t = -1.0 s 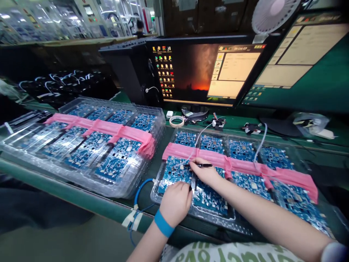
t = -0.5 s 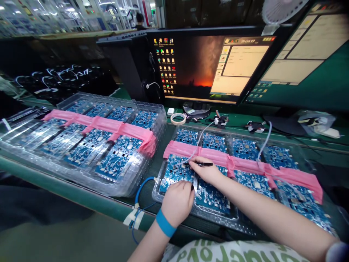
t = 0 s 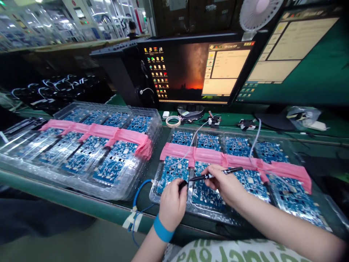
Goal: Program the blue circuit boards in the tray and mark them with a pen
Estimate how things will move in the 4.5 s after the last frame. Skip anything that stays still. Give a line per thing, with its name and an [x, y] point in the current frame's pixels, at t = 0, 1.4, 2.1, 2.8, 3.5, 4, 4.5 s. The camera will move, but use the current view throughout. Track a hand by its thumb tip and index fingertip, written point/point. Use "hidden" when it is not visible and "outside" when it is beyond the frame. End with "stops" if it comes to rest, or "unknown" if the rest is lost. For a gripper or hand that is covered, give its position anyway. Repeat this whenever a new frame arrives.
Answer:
black marker pen: [215, 174] [187, 196] [252, 208] [260, 210] [260, 211] outside [348, 188]
left hand: [183, 188]/[183, 182] [171, 164]/[169, 168] [205, 169]/[202, 173] [206, 170]/[202, 176] [207, 171]/[205, 173] [206, 171]/[203, 171] [211, 191]/[206, 186]
right hand: [208, 168]/[203, 174] [183, 204]/[184, 191] [241, 207]/[230, 193] [250, 207]/[239, 192] [250, 207]/[239, 193] [324, 208]/[316, 194] [335, 183]/[335, 173]

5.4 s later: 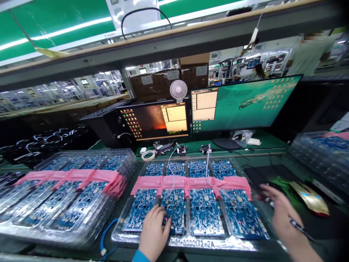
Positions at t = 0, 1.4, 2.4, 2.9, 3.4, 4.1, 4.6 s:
black marker pen: [284, 215] [262, 203] [206, 205] [188, 197] [201, 198] [206, 213] [258, 214]
left hand: [169, 220]/[168, 216] [198, 225]/[198, 221] [183, 225]/[184, 222] [182, 229]/[182, 226] [181, 228]/[183, 222] [190, 223]/[194, 218] [218, 237]/[216, 223]
right hand: [270, 207]/[254, 195] [248, 195]/[249, 200] [196, 202]/[193, 200] [182, 196]/[180, 198] [190, 194]/[190, 200] [197, 206]/[190, 208] [239, 206]/[229, 200]

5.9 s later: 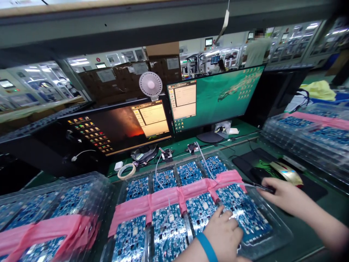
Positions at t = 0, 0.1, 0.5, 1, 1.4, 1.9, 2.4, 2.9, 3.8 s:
black marker pen: [262, 188] [273, 180] [267, 155] [241, 176] [210, 220] outside outside outside hidden
grey programming cable: [212, 172] [224, 172] [232, 149] [222, 151] stops
grey programming cable: [157, 177] [157, 177] [157, 177] [157, 177] [157, 177] [157, 177] [157, 177] [157, 177] [125, 173]
left hand: outside/[238, 235] outside/[238, 236] outside/[238, 236] outside/[241, 236] [194, 242]/[194, 242] [154, 228]/[156, 231] [152, 224]/[155, 227] [160, 238]/[160, 243] [116, 192]/[115, 199]
right hand: [258, 190]/[267, 193] [267, 182]/[274, 183] [265, 157]/[267, 156] [242, 179]/[241, 176] [221, 222]/[211, 219] outside/[184, 260] outside/[182, 260] outside outside

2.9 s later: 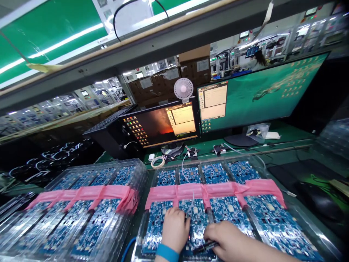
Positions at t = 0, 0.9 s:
grey programming cable: [184, 173] [158, 161]
left hand: [186, 218]/[186, 222] [151, 174]/[150, 180]

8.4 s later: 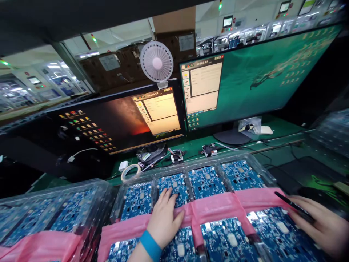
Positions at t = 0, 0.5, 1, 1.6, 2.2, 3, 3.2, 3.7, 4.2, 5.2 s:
black marker pen: hidden hidden [295, 205] [275, 149] [251, 139] [290, 212] [302, 246] outside [221, 248] [253, 226]
grey programming cable: [234, 149] [234, 149] [234, 149] [234, 149] [239, 143] [305, 239] outside [243, 192] [229, 172] [227, 200]
left hand: [180, 211]/[176, 195] [180, 210]/[177, 195] [181, 210]/[176, 195] [180, 207]/[176, 193] [178, 205]/[173, 191] [180, 207]/[175, 191] [182, 208]/[176, 192] [183, 210]/[178, 193] [183, 212]/[179, 195] [211, 249]/[216, 250]

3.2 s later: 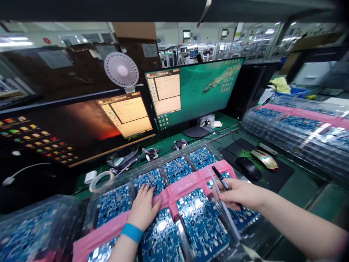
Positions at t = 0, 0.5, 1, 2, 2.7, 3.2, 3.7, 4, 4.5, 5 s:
black marker pen: [225, 186] [217, 200] [189, 213] [202, 184] [185, 157] [177, 161] [176, 163] [179, 164] [176, 178] [180, 178]
grey programming cable: [216, 186] [193, 163] [188, 156] [182, 171] [190, 154] [190, 157] [188, 157] [174, 161] [174, 169] [179, 163]
left hand: [159, 199]/[153, 188] [160, 200]/[154, 189] [160, 201]/[155, 189] [180, 211]/[183, 212] [184, 217]/[184, 207] [182, 214]/[180, 202] [182, 215]/[180, 202] [174, 207]/[169, 192] [168, 204]/[166, 198] [165, 199]/[168, 203]
right hand: [220, 199]/[219, 198] [213, 214]/[212, 216] [199, 214]/[186, 209] [185, 201]/[191, 192] [179, 162]/[179, 162] [175, 170]/[175, 170] [175, 172]/[174, 171] [169, 179]/[168, 177] [165, 196]/[165, 193] [167, 195]/[169, 194]

